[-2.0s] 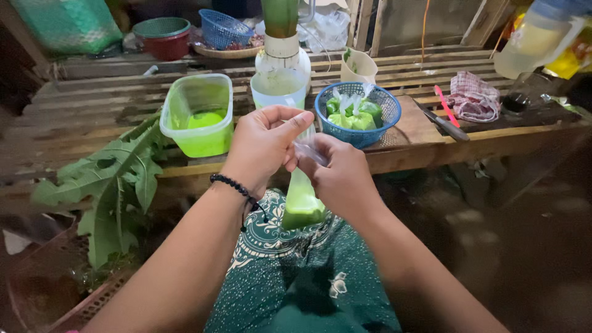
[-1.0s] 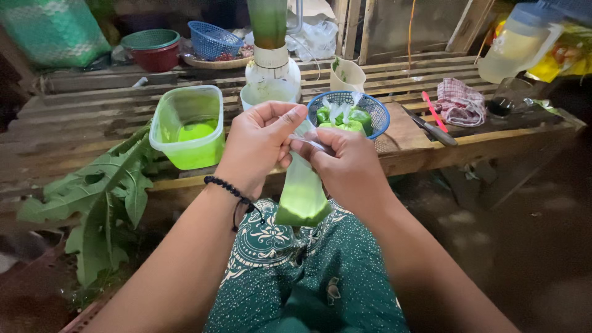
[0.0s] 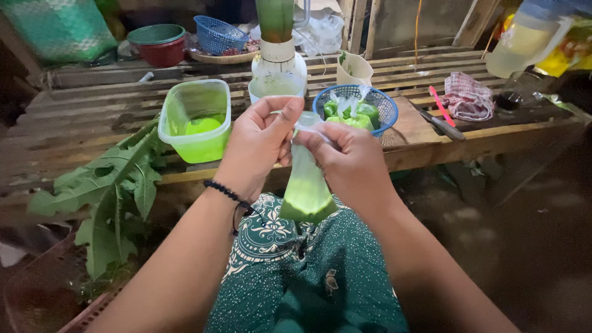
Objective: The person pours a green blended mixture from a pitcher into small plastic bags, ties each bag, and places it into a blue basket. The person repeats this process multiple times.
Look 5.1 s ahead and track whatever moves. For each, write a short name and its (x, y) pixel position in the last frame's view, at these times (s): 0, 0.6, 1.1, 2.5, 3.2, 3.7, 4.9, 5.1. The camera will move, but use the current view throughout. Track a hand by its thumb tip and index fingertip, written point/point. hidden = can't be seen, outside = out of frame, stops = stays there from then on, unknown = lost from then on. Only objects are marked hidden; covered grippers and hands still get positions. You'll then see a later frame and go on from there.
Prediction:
small plastic bag of green mixture: (307, 192) (311, 206) (310, 207) (311, 205) (342, 218) (398, 177) (336, 166) (334, 164)
left hand: (294, 105)/(299, 109) (325, 180)/(332, 175) (319, 161)/(319, 182) (324, 172)/(326, 172) (357, 192)/(342, 190) (349, 152)/(359, 154) (338, 174)/(330, 175) (336, 177)/(326, 173)
right hand: (306, 138)/(298, 144) (310, 130)/(304, 137) (348, 118)/(343, 105) (353, 151)/(349, 142) (387, 153)/(382, 149) (373, 185)/(350, 183) (345, 185)/(344, 186) (345, 181)/(343, 183)

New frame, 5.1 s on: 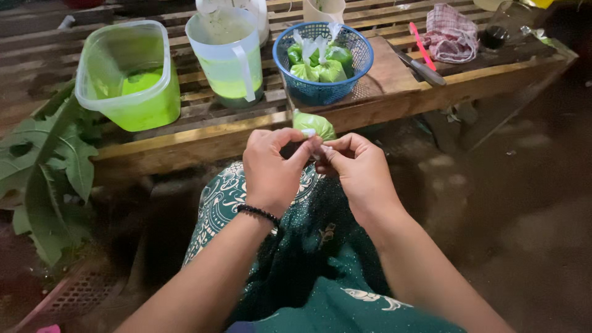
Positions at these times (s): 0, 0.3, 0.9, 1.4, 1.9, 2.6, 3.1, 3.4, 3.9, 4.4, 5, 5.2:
small plastic bag of green mixture: (313, 128) (312, 130) (307, 192) (257, 213) (252, 214) (259, 215) (248, 227) (247, 224) (250, 216) (258, 232) (266, 229) (268, 226)
left hand: (315, 143)/(304, 139) (306, 138)/(306, 132) (294, 173)/(297, 175) (247, 189)/(258, 188) (251, 186)/(256, 182) (250, 190)/(254, 185) (240, 202)/(246, 200) (250, 194)/(253, 192) (247, 188)/(248, 181) (253, 208)/(256, 195) (257, 202)/(258, 196) (263, 200)/(273, 195)
right hand: (325, 146)/(323, 149) (324, 140)/(317, 136) (310, 166)/(303, 162) (268, 176)/(258, 166) (261, 181)/(255, 180) (259, 182)/(252, 184) (241, 200)/(253, 205) (250, 196)/(263, 200) (255, 188)/(251, 184) (263, 196)/(263, 197) (266, 192)/(264, 187) (269, 185)/(270, 185)

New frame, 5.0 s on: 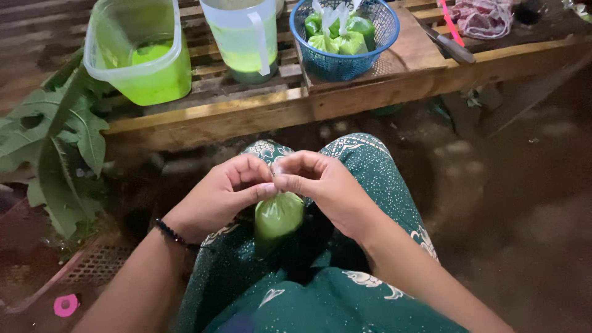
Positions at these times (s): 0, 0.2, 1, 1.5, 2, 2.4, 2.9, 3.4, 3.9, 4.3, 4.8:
small plastic bag of green mixture: (278, 216) (281, 213) (309, 207) (336, 158) (369, 40) (358, 36) (367, 33) stops
left hand: (270, 188)/(271, 182) (276, 186)/(286, 181) (315, 176)/(324, 181) (348, 162)/(349, 141) (372, 30)/(353, 25) (352, 31)/(332, 17) (336, 46)/(336, 29) (229, 126)/(233, 117) (198, 177)/(200, 170) (209, 206)/(209, 200) (217, 218)/(210, 210)
right hand: (281, 179)/(278, 173) (283, 171)/(284, 171) (324, 136)/(323, 138) (373, 113)/(369, 108) (398, 118)/(380, 109) (417, 94)/(405, 79) (385, 117)/(373, 102) (292, 130)/(278, 118) (236, 149)/(228, 141) (208, 166)/(210, 158) (223, 174)/(209, 160)

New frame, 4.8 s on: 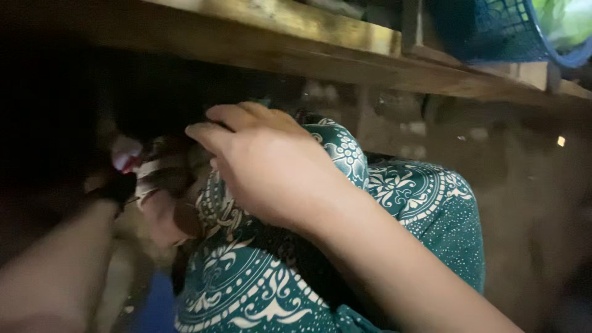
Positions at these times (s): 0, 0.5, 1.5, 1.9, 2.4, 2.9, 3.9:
red and white pack of plastic bags: (127, 154) (141, 170) hidden hidden hidden hidden outside
left hand: (143, 154)/(132, 138) (144, 156)/(128, 140) (232, 188)/(224, 145) (388, 292)/(428, 241) (425, 255)/(427, 222) (450, 283)/(433, 253) (476, 222)/(461, 209)
right hand: (220, 164)/(195, 127) (268, 182)/(256, 148) (316, 215)/(334, 140) (445, 242)/(473, 188) (562, 305)/(542, 270) (578, 328)/(550, 297) (576, 305)/(578, 253)

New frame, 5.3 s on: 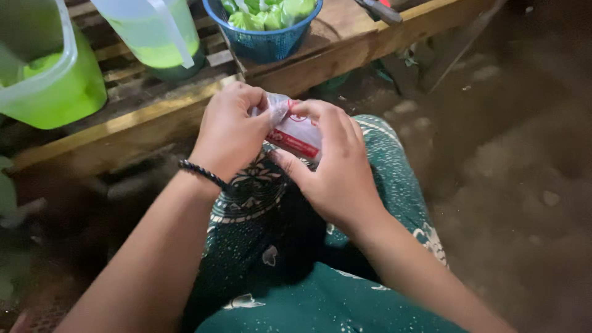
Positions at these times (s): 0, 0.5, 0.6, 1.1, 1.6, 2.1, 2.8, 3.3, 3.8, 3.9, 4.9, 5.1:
red and white pack of plastic bags: (296, 131) (287, 188) (290, 191) (301, 195) (305, 190) (306, 198) (314, 209) (315, 205) (329, 220) (332, 221) (326, 226) (326, 226)
empty clear plastic bag: hidden hidden hidden hidden hidden hidden (320, 129) (339, 110) (361, 84) (366, 83) (349, 124) (344, 151)
left hand: (283, 112)/(267, 112) (267, 107)/(270, 127) (270, 115)/(273, 130) (274, 130)/(279, 127) (283, 145)/(282, 126) (289, 158)/(292, 125) (317, 199)/(310, 187) (320, 186)/(311, 154) (326, 196)/(321, 144) (329, 195)/(329, 156) (304, 114)/(304, 125) (303, 104)/(306, 156)
right hand: (280, 155)/(297, 111) (281, 193)/(286, 135) (273, 192)/(286, 127) (291, 138)/(290, 143) (315, 117)/(304, 126) (314, 120)/(310, 134) (360, 109)/(342, 113) (373, 96)/(361, 100) (416, 93)/(396, 75) (419, 96)/(403, 83) (387, 107)/(370, 99) (375, 101)/(363, 104)

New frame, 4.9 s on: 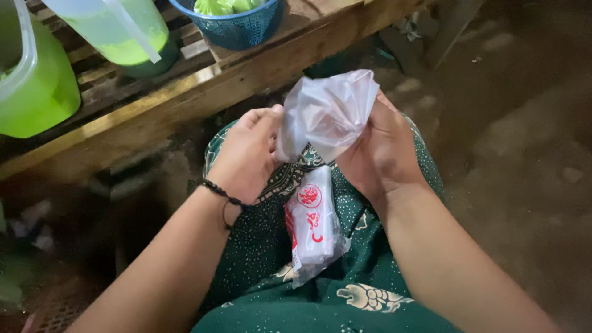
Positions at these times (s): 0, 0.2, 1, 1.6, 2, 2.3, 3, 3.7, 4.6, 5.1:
empty clear plastic bag: (326, 113) (323, 142) (253, 105) (245, 105) (250, 105) (256, 109) (311, 100) (281, 93) (176, 140) (110, 142)
left hand: (278, 106)/(281, 118) (272, 97)/(280, 151) (231, 93)/(238, 76) (182, 95)/(216, 78) (180, 93)/(226, 81) (209, 100)/(190, 79) (315, 130)/(302, 115) (261, 105)/(274, 120) (146, 150)/(137, 144) (107, 159)/(101, 138)
right hand: (362, 91)/(343, 84) (351, 86)/(338, 90) (327, 99)/(336, 78) (329, 98)/(319, 93) (326, 99)/(333, 76) (320, 106)/(338, 73) (309, 101)/(322, 110) (323, 104)/(328, 101) (181, 119)/(181, 103) (167, 68)/(176, 33)

